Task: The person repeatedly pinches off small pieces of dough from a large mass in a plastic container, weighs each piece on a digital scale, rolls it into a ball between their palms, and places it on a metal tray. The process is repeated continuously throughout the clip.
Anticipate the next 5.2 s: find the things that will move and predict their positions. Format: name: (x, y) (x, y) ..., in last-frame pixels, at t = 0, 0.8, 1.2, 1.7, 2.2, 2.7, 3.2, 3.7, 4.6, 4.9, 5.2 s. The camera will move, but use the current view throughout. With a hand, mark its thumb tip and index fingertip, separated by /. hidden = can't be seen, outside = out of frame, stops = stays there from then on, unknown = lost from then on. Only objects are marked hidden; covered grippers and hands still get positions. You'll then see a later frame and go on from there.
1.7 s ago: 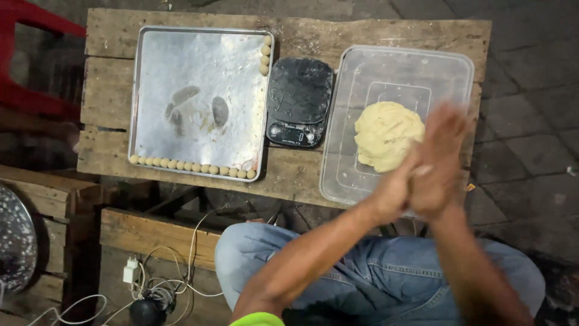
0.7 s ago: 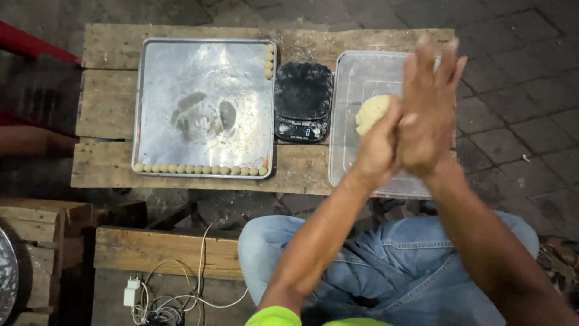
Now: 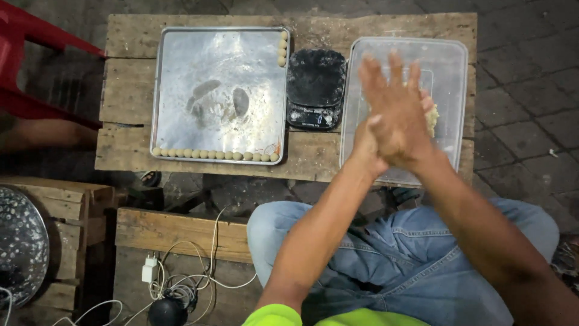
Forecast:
small dough ball: hidden (271, 62) (276, 71) (280, 72) stops
small dough ball: hidden hidden hidden hidden hidden hidden (433, 118) (452, 109) (324, 77) stops
left hand: (387, 99)/(395, 103) (273, 62)/(270, 57) (279, 75)/(272, 65) (276, 76)/(275, 61) (359, 92)/(360, 64) (410, 152)/(428, 108) (424, 152)/(429, 108) (421, 138)/(428, 104) (322, 84)/(319, 76) (409, 92)/(406, 77) (424, 113)/(424, 107)
right hand: (372, 123)/(364, 70) (489, 124)/(472, 115) (473, 119)/(459, 116) (455, 120)/(453, 114) (421, 130)/(438, 110) (424, 120)/(430, 108) (429, 120)/(436, 112) (458, 113)/(462, 106) (469, 98)/(455, 95) (459, 101)/(454, 99) (441, 110)/(443, 106)

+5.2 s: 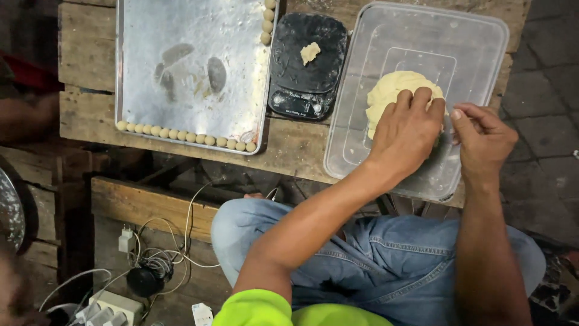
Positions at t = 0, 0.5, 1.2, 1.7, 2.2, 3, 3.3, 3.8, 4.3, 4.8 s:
small dough ball: (310, 53) (310, 53) (310, 53) (374, 63) (441, 112) (445, 124) (442, 128) (436, 115) (446, 122) hidden
left hand: (430, 117)/(433, 110) (428, 115)/(429, 108) (381, 74)/(386, 79) (364, 73)/(371, 62) (442, 117)/(448, 101) (446, 131)/(451, 116) (440, 128)/(436, 119) (431, 120)/(435, 106) (444, 119)/(441, 109) (450, 125)/(448, 119)
right hand: (456, 110)/(459, 105) (446, 114)/(453, 107) (454, 112)/(464, 104) (436, 120)/(450, 104) (447, 122)/(443, 115) (451, 127)/(446, 121) (444, 130)/(440, 126) (431, 131)/(442, 111) (448, 124)/(443, 116) (456, 137)/(471, 116)

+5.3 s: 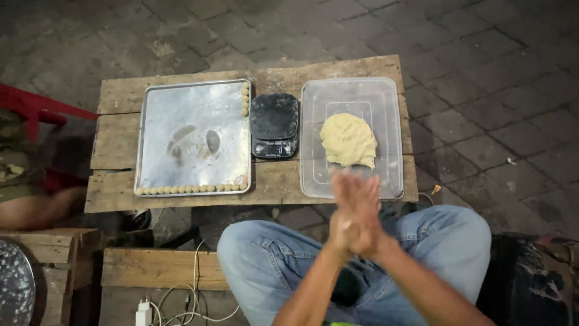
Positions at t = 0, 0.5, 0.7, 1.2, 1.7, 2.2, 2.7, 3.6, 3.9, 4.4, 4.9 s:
small dough ball: hidden hidden hidden hidden hidden hidden hidden (259, 162) (243, 127) (250, 120) (251, 120)
left hand: (353, 209)/(358, 183) (344, 226)/(369, 223) (348, 243)/(364, 234) (329, 239)/(335, 205) (321, 240)/(341, 223) (329, 241)/(343, 229) (320, 236)/(344, 222) (268, 162)/(262, 156) (247, 126)/(241, 121) (247, 121)/(243, 114) (250, 120)/(240, 107)
right hand: (364, 187)/(354, 147) (357, 253)/(357, 214) (355, 256)/(351, 212) (333, 299)/(328, 252) (328, 283)/(322, 241) (328, 273)/(330, 232) (328, 275)/(319, 231) (348, 232)/(351, 212) (342, 235)/(344, 217) (340, 228)/(342, 216) (340, 228)/(341, 217)

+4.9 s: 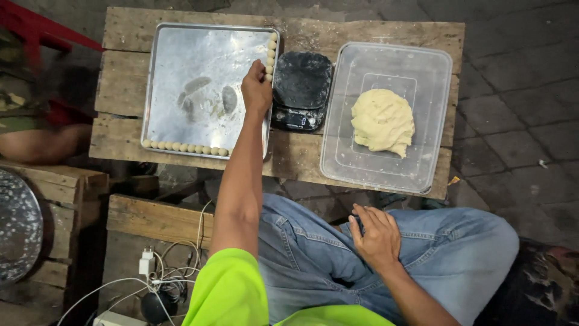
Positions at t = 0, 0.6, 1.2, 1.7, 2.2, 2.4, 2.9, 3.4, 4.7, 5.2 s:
small dough piece: hidden hidden (409, 149) (413, 151) (405, 152) (398, 157) (398, 148) (314, 85) hidden (311, 86)
left hand: (267, 78)/(258, 60) (364, 138)/(366, 109) (381, 154)/(402, 140) (385, 159)/(405, 144) (383, 169)/(400, 146) (379, 166)/(399, 146) (395, 149)/(396, 141) (310, 82)/(300, 72) (319, 81)/(317, 65) (306, 84)/(299, 68)
right hand: (352, 217)/(355, 206) (395, 160)/(416, 147) (402, 150)/(411, 142) (408, 151)/(411, 144) (400, 155)/(408, 147) (399, 159)/(406, 151) (402, 153)/(409, 144) (415, 146)/(416, 141) (410, 145)/(410, 142) (409, 144)/(409, 142)

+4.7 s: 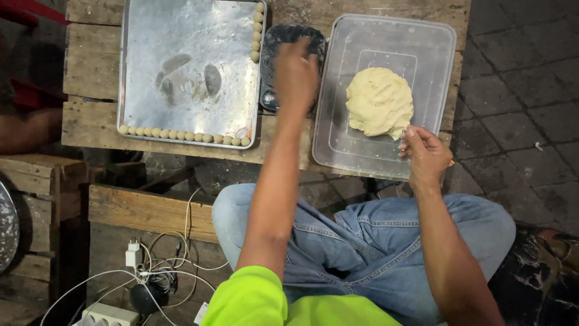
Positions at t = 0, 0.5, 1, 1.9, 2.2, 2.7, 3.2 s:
small dough piece: hidden (303, 65) (373, 103) (397, 139) (390, 134) (401, 136) (399, 134)
left hand: (312, 58)/(309, 40) (297, 62)/(289, 44) (368, 104)/(371, 97) (396, 141)/(399, 145) (393, 135)/(395, 132) (395, 133)/(394, 133) (399, 127)/(398, 135)
right hand: (410, 130)/(410, 127) (409, 129)/(408, 127) (398, 137)/(404, 125) (398, 142)/(405, 137) (390, 145)/(395, 138) (405, 140)/(410, 132) (398, 134)/(406, 124)

